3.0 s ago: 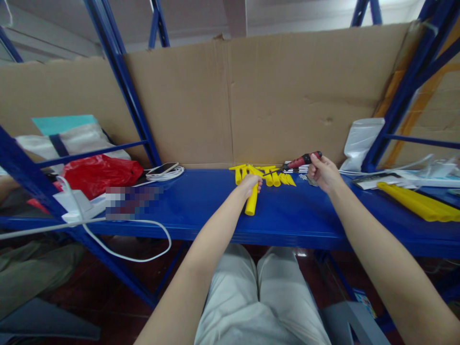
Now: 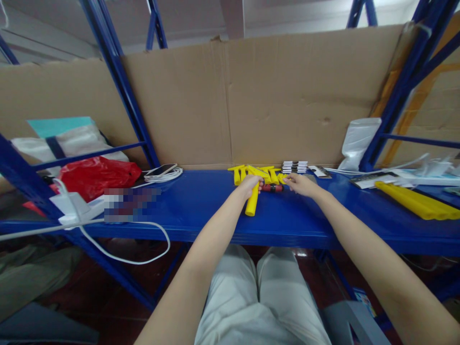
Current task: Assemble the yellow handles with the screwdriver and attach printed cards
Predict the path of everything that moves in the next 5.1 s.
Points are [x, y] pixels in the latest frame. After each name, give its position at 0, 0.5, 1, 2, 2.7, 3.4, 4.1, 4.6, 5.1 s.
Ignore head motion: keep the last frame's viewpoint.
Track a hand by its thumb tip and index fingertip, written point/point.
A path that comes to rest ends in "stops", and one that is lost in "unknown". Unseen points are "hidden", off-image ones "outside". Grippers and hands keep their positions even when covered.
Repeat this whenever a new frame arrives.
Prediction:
yellow T-shaped scraper handle: [252, 196] [253, 196] [254, 195] [253, 195] [253, 195] [260, 188] [267, 183] [269, 182] [269, 178]
thin metal scraper blade: hidden hidden hidden hidden hidden [301, 175] [278, 169] [278, 167] [277, 165]
left hand: [263, 181]/[263, 178] [263, 181]/[263, 178] [264, 181]/[263, 179] [264, 181]/[264, 178] [265, 181]/[265, 177] [265, 186]/[270, 172] [269, 186]/[278, 174] [270, 185]/[278, 173] [269, 182]/[276, 169]
right hand: [284, 180]/[284, 182] [302, 181]/[300, 178] unknown

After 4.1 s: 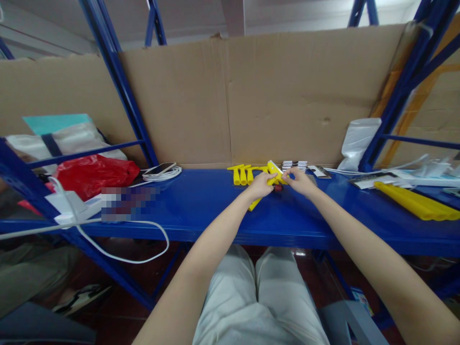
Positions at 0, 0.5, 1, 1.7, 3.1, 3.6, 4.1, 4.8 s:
yellow T-shaped scraper handle: [267, 183] [268, 182] [268, 178] [269, 176] [262, 189] stops
left hand: [269, 186]/[277, 174] [269, 185]/[278, 172] [269, 182]/[276, 169] [263, 187]/[279, 172] [273, 187]/[269, 163] [273, 188]/[271, 164] [275, 188]/[270, 164] [276, 189]/[271, 170]
right hand: [281, 176]/[284, 178] [281, 175]/[285, 171] [281, 174]/[283, 177] [282, 173]/[283, 177] [304, 180]/[302, 177] [303, 180]/[301, 181] [299, 183]/[298, 184] [301, 185]/[296, 186]

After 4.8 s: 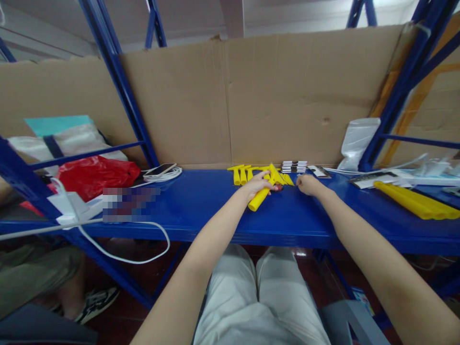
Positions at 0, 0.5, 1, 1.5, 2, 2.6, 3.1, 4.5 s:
red and black screwdriver: [277, 188] [277, 188] [277, 188] [277, 188] [272, 186] [275, 176] hidden [312, 159]
left hand: [276, 189]/[271, 170] [275, 189]/[272, 169] [278, 193]/[279, 171] [279, 194]/[279, 171] [271, 180]/[263, 164] [266, 178]/[256, 164] [269, 179]/[261, 166] [271, 184]/[267, 168]
right hand: [301, 184]/[296, 186] [299, 182]/[295, 184] [280, 172]/[287, 172] [281, 172]/[287, 171] [278, 183]/[279, 182] [282, 173]/[286, 174] unknown

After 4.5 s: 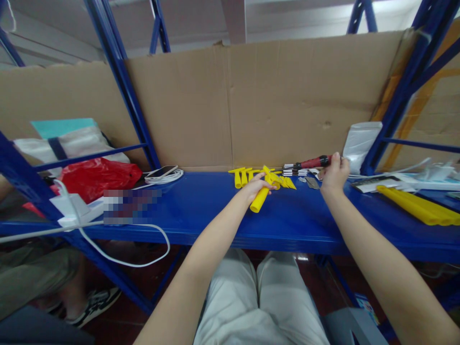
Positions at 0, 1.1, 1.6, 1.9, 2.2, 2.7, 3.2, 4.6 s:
red and black screwdriver: [313, 163] [295, 166] [296, 162] stops
left hand: [272, 187]/[268, 171] [262, 185]/[257, 167] stops
right hand: [339, 150]/[330, 157] [311, 154]/[311, 160] [315, 150]/[315, 162] [314, 153]/[315, 162] [314, 152]/[310, 161] [313, 153]/[313, 162] [314, 153]/[310, 162] [316, 150]/[314, 163]

